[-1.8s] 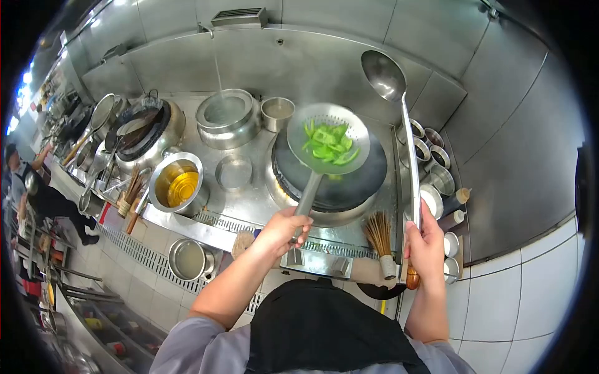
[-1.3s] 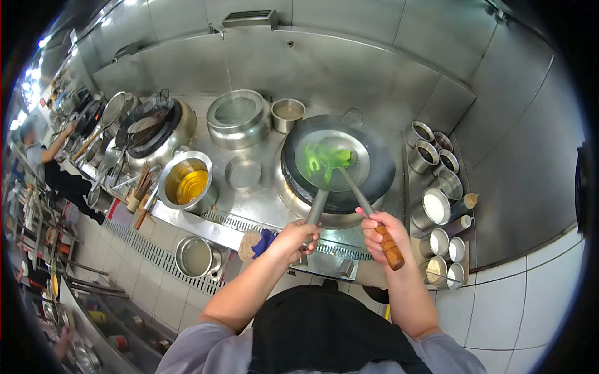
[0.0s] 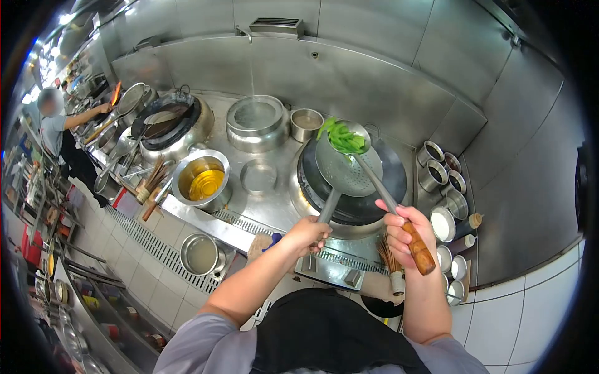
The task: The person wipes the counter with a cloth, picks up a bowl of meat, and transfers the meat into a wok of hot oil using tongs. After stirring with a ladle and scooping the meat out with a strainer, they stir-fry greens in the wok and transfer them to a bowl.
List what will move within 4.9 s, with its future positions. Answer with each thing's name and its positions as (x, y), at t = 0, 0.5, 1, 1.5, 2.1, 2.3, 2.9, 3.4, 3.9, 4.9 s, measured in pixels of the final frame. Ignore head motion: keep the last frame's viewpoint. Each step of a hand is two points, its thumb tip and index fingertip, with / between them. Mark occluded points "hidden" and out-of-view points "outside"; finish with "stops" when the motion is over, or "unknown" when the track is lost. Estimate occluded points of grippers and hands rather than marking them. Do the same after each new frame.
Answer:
perforated metal strainer: (348, 164) (347, 155) (323, 148) (320, 145) (258, 173) (254, 188) stops
long ladle with wooden handle: (379, 187) (380, 193) (378, 196) (380, 176) (368, 206) (347, 202) (228, 326) outside outside outside
sliced green peppers: (343, 137) (352, 151) (353, 147) (344, 115) (326, 155) (289, 173) (172, 334) outside hidden outside
left hand: (329, 229)/(325, 228) (316, 225)/(309, 211) (306, 215)/(303, 213) (288, 217)/(281, 203) (258, 215)/(258, 216) (254, 228)/(256, 237) outside outside outside outside
right hand: (402, 208)/(384, 204) (390, 205)/(379, 205) (395, 227)/(380, 215) (404, 218)/(385, 202) (401, 244)/(382, 231) (384, 236)/(365, 228) (280, 321)/(261, 323) outside outside outside

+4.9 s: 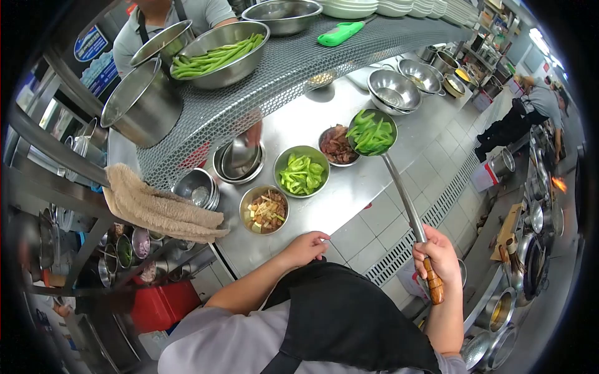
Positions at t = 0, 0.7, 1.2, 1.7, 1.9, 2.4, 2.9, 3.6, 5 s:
perforated metal strainer: (476, 349) (476, 349) (476, 349) (476, 349) (476, 349) (476, 349) (476, 349) (475, 355) outside
long ladle with wooden handle: (404, 196) (379, 186) (383, 175) (382, 186) (379, 186) (422, 201) (479, 370) outside outside
sliced green peppers: (372, 133) (340, 142) (345, 147) (345, 147) (345, 147) (345, 147) (345, 147) hidden hidden
left hand: (325, 245)/(329, 239) (323, 246)/(326, 240) (323, 240)/(328, 233) (324, 151)/(330, 140) (341, 139)/(351, 130) (334, 134)/(336, 128) (419, 301)/(420, 300) (457, 342)/(453, 336) outside
right hand: (419, 246)/(410, 229) (394, 234)/(397, 208) (395, 230)/(400, 202) (392, 241)/(399, 214) (391, 245)/(397, 218) (419, 258)/(420, 234) outside outside outside

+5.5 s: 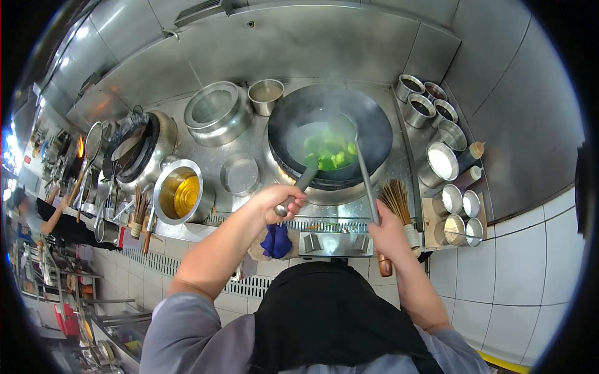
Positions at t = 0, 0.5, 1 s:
perforated metal strainer: (322, 142) (268, 129) (232, 179)
long ladle with wooden handle: (366, 182) (376, 152) (293, 100)
broccoli florets: (330, 152) (279, 127) (246, 177)
left hand: (302, 194)/(305, 197) (241, 212)/(251, 205) (237, 241)/(241, 236)
right hand: (373, 225)/(374, 200) (384, 194)/(380, 171) (313, 142)/(309, 130)

